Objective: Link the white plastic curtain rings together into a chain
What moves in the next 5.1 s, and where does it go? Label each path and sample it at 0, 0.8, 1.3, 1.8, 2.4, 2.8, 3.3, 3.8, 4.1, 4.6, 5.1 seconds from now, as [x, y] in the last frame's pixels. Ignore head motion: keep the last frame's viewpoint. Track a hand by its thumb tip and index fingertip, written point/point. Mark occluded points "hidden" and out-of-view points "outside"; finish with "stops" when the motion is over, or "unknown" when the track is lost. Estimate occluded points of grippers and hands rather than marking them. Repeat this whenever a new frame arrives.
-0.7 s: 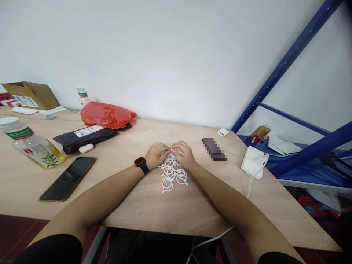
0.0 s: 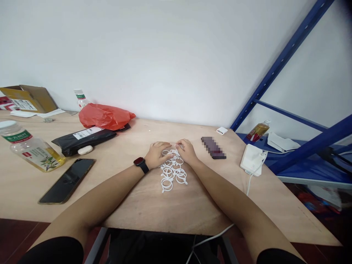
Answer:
white plastic curtain ring: hidden hidden hidden hidden hidden hidden hidden [170, 149] [170, 146] [169, 147] [172, 140]
left hand: [173, 155]/[173, 146] [173, 158]/[171, 144] [173, 158]/[172, 145] [173, 158]/[172, 146] [173, 158]/[171, 146] [173, 158]/[172, 146] [173, 158]/[172, 146] [172, 155]/[172, 148] [168, 148]/[169, 145] [165, 148]/[169, 146] [164, 147]/[166, 138]
right hand: [177, 145]/[176, 146] [172, 151]/[169, 151] [172, 150]/[169, 150] [172, 150]/[169, 150] [172, 150]/[169, 150] [172, 150]/[169, 150] [172, 150]/[169, 150] [172, 148]/[171, 151] [172, 147]/[171, 149] [171, 149]/[170, 151] [174, 145]/[172, 145]

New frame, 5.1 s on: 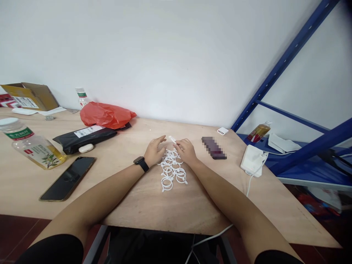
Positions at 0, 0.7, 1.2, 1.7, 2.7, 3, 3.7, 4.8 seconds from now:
white plastic curtain ring: hidden hidden [171, 152] [168, 147] [167, 149] [166, 150] [177, 143] hidden
left hand: [164, 146]/[166, 137] [170, 151]/[170, 152] [170, 150]/[170, 151] [169, 149]/[172, 148] [166, 149]/[169, 149] [165, 150]/[168, 151] [169, 154]/[174, 148] [167, 149]/[170, 148]
right hand: [174, 145]/[172, 144] [177, 148]/[174, 147] [176, 149]/[175, 150] [171, 149]/[168, 149] [170, 151]/[166, 150] [170, 151]/[166, 150] [178, 144]/[175, 140] [172, 149]/[171, 150]

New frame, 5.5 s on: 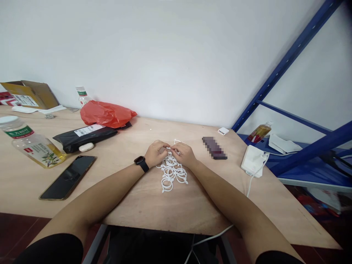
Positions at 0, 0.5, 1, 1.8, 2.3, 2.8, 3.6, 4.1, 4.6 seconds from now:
white plastic curtain ring: [169, 149] [168, 150] [176, 143] hidden hidden hidden hidden hidden hidden
white plastic curtain ring: hidden hidden hidden [172, 148] [173, 149] [174, 151] [177, 143] stops
left hand: [166, 149]/[170, 148] [164, 150]/[168, 151] [167, 154]/[171, 153] [171, 150]/[173, 151] [172, 151]/[174, 152] [173, 153]/[175, 153] [169, 154]/[170, 152] [171, 152]/[170, 153] [171, 151]/[170, 154]
right hand: [172, 150]/[170, 150] [170, 151]/[170, 152] [178, 143]/[178, 142] [173, 150]/[171, 147] [175, 150]/[171, 148] [178, 150]/[174, 151] [178, 146]/[174, 145] [176, 152]/[174, 152] [175, 151]/[170, 148]

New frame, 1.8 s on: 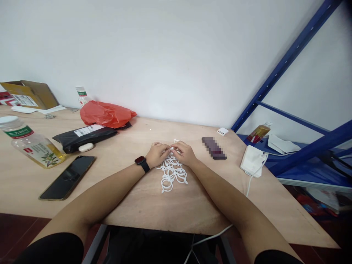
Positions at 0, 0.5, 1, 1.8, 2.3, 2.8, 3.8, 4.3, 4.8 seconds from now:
white plastic curtain ring: [172, 148] [173, 149] [174, 151] [176, 143] [177, 141] [177, 141] hidden hidden hidden
white plastic curtain ring: hidden hidden hidden hidden [172, 153] [171, 150] [179, 140] hidden hidden
left hand: [171, 150]/[172, 151] [171, 151]/[174, 152] [173, 153]/[174, 153] [169, 154]/[170, 152] [171, 152]/[169, 153] [171, 151]/[169, 154] [174, 156]/[175, 152] [175, 156]/[170, 159] [174, 153]/[173, 154]
right hand: [173, 150]/[170, 147] [174, 150]/[170, 149] [177, 150]/[173, 151] [178, 147]/[173, 145] [175, 152]/[174, 152] [174, 151]/[170, 148] [182, 141]/[178, 138] [181, 149]/[179, 148] [177, 152]/[173, 148]

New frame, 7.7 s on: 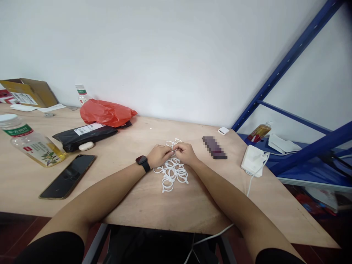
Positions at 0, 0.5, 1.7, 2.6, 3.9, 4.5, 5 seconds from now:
white plastic curtain ring: [174, 150] [176, 140] hidden hidden hidden hidden hidden
left hand: [174, 152]/[171, 156] [167, 147]/[166, 151] [168, 154]/[170, 152] [173, 151]/[171, 154] [168, 147]/[168, 146] [171, 149]/[170, 152] [172, 151]/[171, 154]
right hand: [177, 150]/[173, 151] [180, 145]/[174, 142] [175, 156]/[169, 154] [176, 151]/[171, 151] [172, 152]/[171, 151] [177, 148]/[170, 144] [177, 149]/[170, 146]

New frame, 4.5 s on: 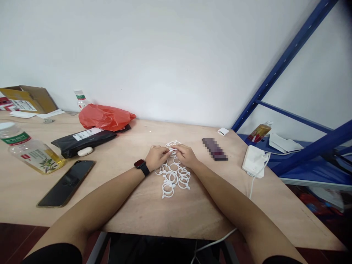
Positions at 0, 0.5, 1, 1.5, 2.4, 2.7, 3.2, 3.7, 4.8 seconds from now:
white plastic curtain ring: [171, 150] [172, 152] [174, 155] [178, 141] [181, 139] stops
white plastic curtain ring: hidden hidden hidden hidden [170, 150] [171, 150] [173, 151] [177, 146] hidden
left hand: [171, 152]/[170, 155] [172, 153]/[170, 157] [173, 158]/[170, 161] [166, 158]/[170, 155] [167, 150]/[170, 149] [170, 151]/[171, 150] [172, 153]/[171, 154] [170, 151]/[168, 151] [169, 155]/[169, 153]
right hand: [177, 150]/[169, 147] [177, 151]/[169, 149] [177, 153]/[171, 155] [181, 147]/[174, 141] [173, 153]/[170, 150] [175, 151]/[171, 151] [176, 152]/[172, 151] [177, 150]/[173, 145] [176, 156]/[169, 152]

